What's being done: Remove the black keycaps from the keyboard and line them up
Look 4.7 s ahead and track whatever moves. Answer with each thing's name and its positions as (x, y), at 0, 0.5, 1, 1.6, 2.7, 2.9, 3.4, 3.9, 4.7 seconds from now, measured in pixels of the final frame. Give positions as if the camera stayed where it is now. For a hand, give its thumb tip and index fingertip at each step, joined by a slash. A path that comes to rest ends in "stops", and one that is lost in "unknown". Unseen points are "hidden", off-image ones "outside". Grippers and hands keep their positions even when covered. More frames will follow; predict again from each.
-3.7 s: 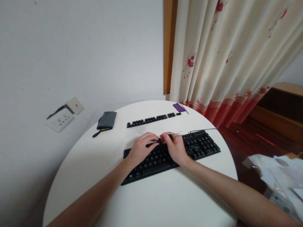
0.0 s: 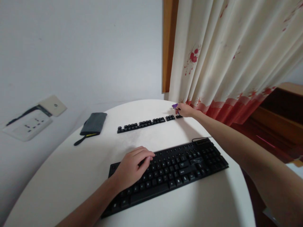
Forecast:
wire keycap puller: (178, 109) (177, 110) (180, 106) (223, 124) (223, 134) (224, 134) (179, 133) (167, 154) (167, 151)
black keycap: hidden hidden hidden hidden hidden (220, 142) (164, 147) (153, 159) (152, 159)
left hand: (149, 157)/(155, 157) (149, 157)/(156, 158) (150, 157)/(156, 158) (151, 157)/(156, 158) (151, 158)/(156, 159) (151, 158)/(156, 159) (151, 157)/(155, 147) (153, 158)/(154, 153) (151, 158)/(154, 157)
right hand: (180, 112)/(177, 114) (179, 115)/(176, 116) (180, 109)/(176, 111) (222, 117)/(214, 123) (216, 131)/(215, 139) (220, 129)/(218, 137) (172, 131)/(169, 138) (158, 153)/(156, 159) (161, 144)/(158, 151)

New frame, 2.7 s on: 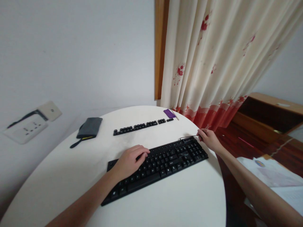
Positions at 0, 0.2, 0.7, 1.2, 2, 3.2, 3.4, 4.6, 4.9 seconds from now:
wire keycap puller: (203, 132) (204, 132) (167, 129) (158, 146) (158, 145) (181, 118) (181, 116) stops
black keycap: hidden (201, 138) (156, 138) (148, 151) (147, 151) (174, 121) stops
left hand: (145, 153)/(150, 154) (145, 153)/(150, 154) (145, 151)/(149, 144) (147, 153)/(148, 149) (146, 152)/(148, 151) (142, 149)/(146, 151) (142, 149)/(146, 152) stops
right hand: (198, 130)/(198, 137) (201, 128)/(200, 135) (162, 128)/(160, 134) (151, 146)/(150, 151) (154, 139)/(151, 146) (175, 122)/(175, 120) (178, 120)/(177, 118) stops

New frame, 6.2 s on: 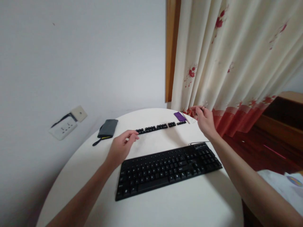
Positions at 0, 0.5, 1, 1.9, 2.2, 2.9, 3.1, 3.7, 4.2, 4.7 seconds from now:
wire keycap puller: (200, 110) (170, 140) (153, 142) (154, 145) (152, 154) (144, 163) (148, 159) (161, 144) (159, 149) (158, 150)
left hand: (135, 135)/(137, 136) (117, 195)/(121, 165) (144, 166)/(143, 160) (142, 154)/(139, 161) (143, 157)/(146, 158) (142, 157)/(146, 158) (143, 157)/(147, 159) (146, 150)/(149, 142) (150, 156)/(150, 149) (150, 155)/(152, 149)
right hand: (197, 107)/(191, 109) (167, 134)/(163, 134) (146, 140)/(148, 143) (148, 144)/(151, 148) (146, 152)/(150, 158) (139, 164)/(141, 169) (142, 160)/(143, 165) (155, 143)/(156, 146) (152, 148)/(149, 149) (151, 150)/(148, 151)

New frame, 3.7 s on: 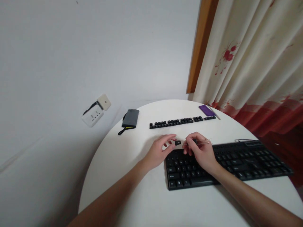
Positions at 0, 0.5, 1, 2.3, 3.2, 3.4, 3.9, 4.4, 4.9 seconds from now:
wire keycap puller: (194, 142) (192, 147) stops
black keycap: (178, 143) (177, 147) (177, 148) (179, 146) (153, 134) (152, 133) stops
left hand: (174, 145)/(176, 136) (178, 152)/(179, 145) (178, 151)/(180, 144) (176, 149)/(178, 147) (149, 135)/(150, 133) (150, 135)/(149, 132) (151, 135)/(147, 130) stops
right hand: (187, 139)/(187, 142) (183, 145)/(179, 146) (182, 146)/(178, 147) (182, 145)/(179, 144) (183, 143)/(180, 148) stops

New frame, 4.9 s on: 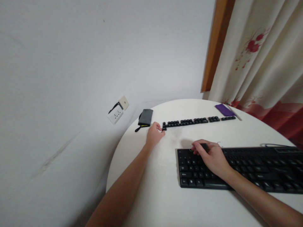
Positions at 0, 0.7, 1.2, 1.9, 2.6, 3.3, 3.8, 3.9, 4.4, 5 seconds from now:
wire keycap puller: (205, 147) (204, 146) (205, 147) (200, 150) (193, 156) (201, 150) (202, 148) stops
black keycap: hidden hidden hidden hidden hidden (191, 158) (188, 149) stops
left hand: (162, 132)/(160, 127) (163, 131)/(160, 127) (160, 131)/(158, 128) (181, 158)/(185, 157) (187, 165)/(182, 161) (189, 163)/(189, 158) (188, 152)/(188, 148) (187, 151)/(188, 147) (188, 149)/(190, 146) (188, 150)/(191, 147)
right hand: (194, 143)/(192, 149) (194, 142)/(192, 148) (195, 142)/(192, 147) (192, 147)/(193, 154) (186, 154)/(187, 161) (194, 145)/(193, 154) (198, 143)/(193, 149) (198, 141)/(192, 148) stops

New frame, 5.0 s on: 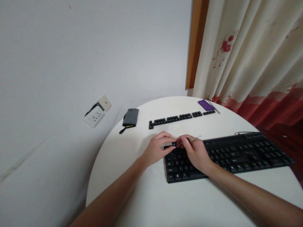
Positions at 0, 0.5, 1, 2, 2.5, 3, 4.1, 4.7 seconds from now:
black keycap: (174, 144) (159, 133) (158, 131) (157, 133) (156, 130) (156, 130) (155, 128) (155, 127)
left hand: (174, 147)/(177, 143) (159, 135)/(160, 132) (157, 133)/(158, 130) (157, 134)/(156, 121) (158, 131)/(155, 118) (155, 132)/(155, 127) (156, 129)/(157, 121) (154, 130)/(154, 119)

